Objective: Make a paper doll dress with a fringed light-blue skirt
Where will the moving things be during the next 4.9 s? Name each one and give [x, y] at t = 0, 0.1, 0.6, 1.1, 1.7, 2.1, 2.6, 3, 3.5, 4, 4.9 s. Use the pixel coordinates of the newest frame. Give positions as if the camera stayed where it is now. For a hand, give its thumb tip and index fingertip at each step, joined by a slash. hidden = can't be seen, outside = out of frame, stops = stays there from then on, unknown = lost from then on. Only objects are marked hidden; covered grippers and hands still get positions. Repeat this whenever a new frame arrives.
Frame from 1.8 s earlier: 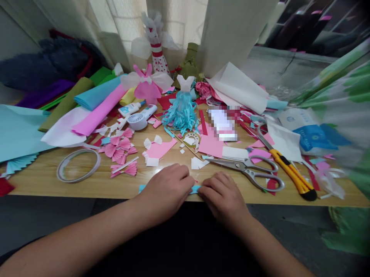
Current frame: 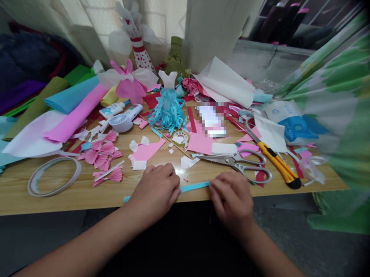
folded light-blue paper strip: [183, 189] [182, 190] [181, 190] [185, 187] [176, 189] [168, 195] [182, 186] [172, 161] [169, 102] [165, 88] [161, 94]
left hand: [178, 187]/[176, 189] [178, 187]/[176, 188] [175, 189]/[171, 190] [174, 197]/[182, 187] [168, 238]/[170, 197] [126, 214]/[139, 195] [176, 186]/[171, 195] [169, 162]/[163, 177] [163, 103]/[159, 111] [161, 89]/[155, 96] [154, 95]/[150, 102]
right hand: [212, 186]/[209, 181] [194, 204]/[190, 188] [209, 199]/[210, 179] [208, 198]/[209, 179] [208, 200]/[209, 180] [212, 199]/[207, 191] [209, 183]/[210, 192] [199, 151]/[193, 141] [182, 102]/[183, 105] [178, 89]/[181, 92] [180, 94]/[182, 96]

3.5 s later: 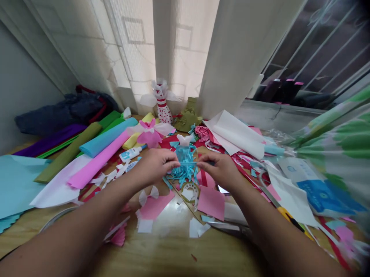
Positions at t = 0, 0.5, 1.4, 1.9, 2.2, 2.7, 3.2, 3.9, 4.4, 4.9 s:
folded light-blue paper strip: [185, 163] [182, 147] [179, 156] [185, 237] [184, 247] [186, 259] [199, 265] outside outside outside
left hand: [179, 165]/[175, 170] [178, 148]/[173, 154] [172, 157]/[168, 161] [182, 243]/[181, 240] [181, 255]/[182, 251] [183, 269]/[192, 254] [192, 269]/[194, 265] [186, 275]/outside [162, 273]/[155, 276] [194, 275]/[193, 273]
right hand: [197, 164]/[197, 167] [193, 148]/[195, 151] [195, 158]/[198, 160] [205, 239]/[201, 231] [209, 261]/[204, 247] [209, 269]/[205, 253] [211, 266]/[205, 262] [206, 264]/[204, 263] [225, 271]/[222, 276] [225, 273]/[218, 274]

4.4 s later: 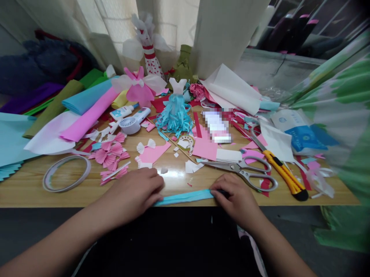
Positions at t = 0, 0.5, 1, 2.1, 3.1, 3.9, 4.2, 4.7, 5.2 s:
folded light-blue paper strip: [173, 199] [192, 199] [192, 201] [198, 197] [184, 197] [161, 201] [157, 202] [188, 195] [187, 193]
yellow utility knife: [282, 170] [282, 170] [282, 170] [282, 170] [282, 170] [282, 170] [282, 170] [282, 170] [280, 163]
left hand: [162, 193]/[156, 196] [188, 193]/[188, 194] [188, 196]/[194, 197] [186, 199]/[192, 199] [170, 201]/[179, 199] [122, 204]/[137, 200] [117, 211]/[133, 203] [174, 217]/[188, 194] [176, 202]/[185, 191]
right hand: [214, 191]/[211, 194] [214, 192]/[208, 193] [218, 193]/[210, 196] [215, 192]/[208, 196] [201, 208]/[192, 194] [199, 207]/[190, 195] [198, 208]/[190, 196] [199, 208]/[195, 191] [280, 167]/[279, 161]

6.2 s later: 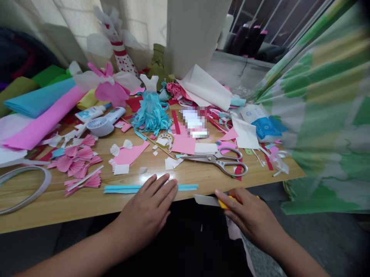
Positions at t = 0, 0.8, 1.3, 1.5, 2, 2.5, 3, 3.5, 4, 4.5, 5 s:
folded light-blue paper strip: [140, 189] [144, 186] [152, 181] [154, 179] [157, 177] [157, 178] [163, 181] [161, 180] [159, 183] [173, 171] [173, 172]
yellow utility knife: [228, 202] [227, 201] [228, 201] [228, 201] [226, 200] [231, 200] [225, 197] [230, 193] [232, 193] [224, 199] [228, 198]
left hand: [167, 206]/[179, 190] [174, 200]/[187, 189] [176, 200]/[193, 193] [176, 201]/[194, 193] [179, 201]/[198, 195] [181, 202]/[197, 192] [186, 204]/[195, 193] [185, 203]/[196, 193] [184, 202]/[194, 192] [184, 204]/[197, 195] [181, 204]/[196, 195]
right hand: [229, 208]/[216, 192] [224, 207]/[214, 191] [225, 209]/[215, 192] [225, 207]/[214, 191] [224, 207]/[213, 192] [229, 206]/[218, 192] [224, 201]/[211, 191] [229, 197]/[216, 187] [231, 198]/[218, 187] [222, 205]/[211, 193] [229, 204]/[217, 193]

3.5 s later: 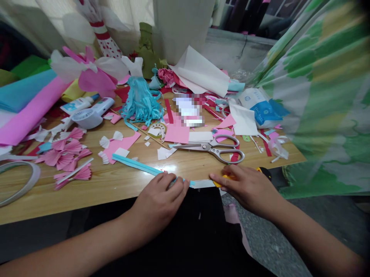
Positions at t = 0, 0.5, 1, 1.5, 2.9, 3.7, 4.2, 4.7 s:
folded light-blue paper strip: [153, 170] [151, 173] [165, 161] [164, 162] [165, 160] [164, 161] [147, 175] [135, 183]
yellow utility knife: [225, 180] [227, 180] [219, 186] [223, 185] [216, 187] [227, 191] [226, 192] [218, 190]
left hand: [177, 192]/[189, 182] [177, 191]/[187, 181] [176, 192]/[190, 183] [174, 192]/[189, 184] [169, 191]/[187, 182] [174, 193]/[189, 182] [170, 193]/[180, 179] [162, 196]/[171, 181]
right hand: [224, 184]/[211, 175] [226, 185]/[213, 175] [217, 192]/[205, 181] [223, 190]/[211, 180] [211, 194]/[201, 181] [223, 195]/[213, 183] [222, 196]/[213, 181] [213, 195]/[203, 180]

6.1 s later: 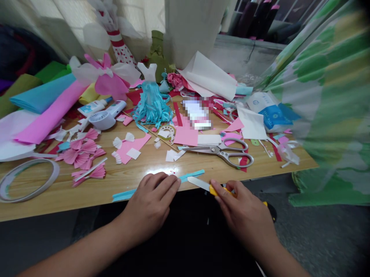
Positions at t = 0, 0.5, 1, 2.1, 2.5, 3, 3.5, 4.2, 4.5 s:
folded light-blue paper strip: [134, 193] [133, 193] [123, 189] [155, 178] [156, 174] [146, 133] [154, 145] [134, 138] [134, 135]
yellow utility knife: [225, 192] [234, 183] [249, 160] [195, 170] [172, 159] [177, 162] stops
large silver scissors: [219, 149] [219, 149] [219, 149] [219, 149] [219, 149] [219, 149] [219, 149] [227, 154] [198, 187]
short light-blue paper offcut: hidden [211, 165] [180, 153] stops
left hand: [165, 197]/[181, 183] [170, 195]/[180, 182] [164, 185]/[167, 189] [149, 176]/[154, 179] [153, 167]/[150, 173] [159, 158]/[154, 155] [159, 137]/[158, 142] [138, 129]/[138, 138] [136, 126]/[137, 134]
right hand: [219, 196]/[212, 181] [236, 186]/[228, 171] [247, 162]/[240, 151] [194, 174]/[192, 163] [170, 163]/[164, 162] [172, 152]/[175, 162] [186, 163]/[182, 167] [234, 167]/[227, 149] [222, 224]/[185, 190]

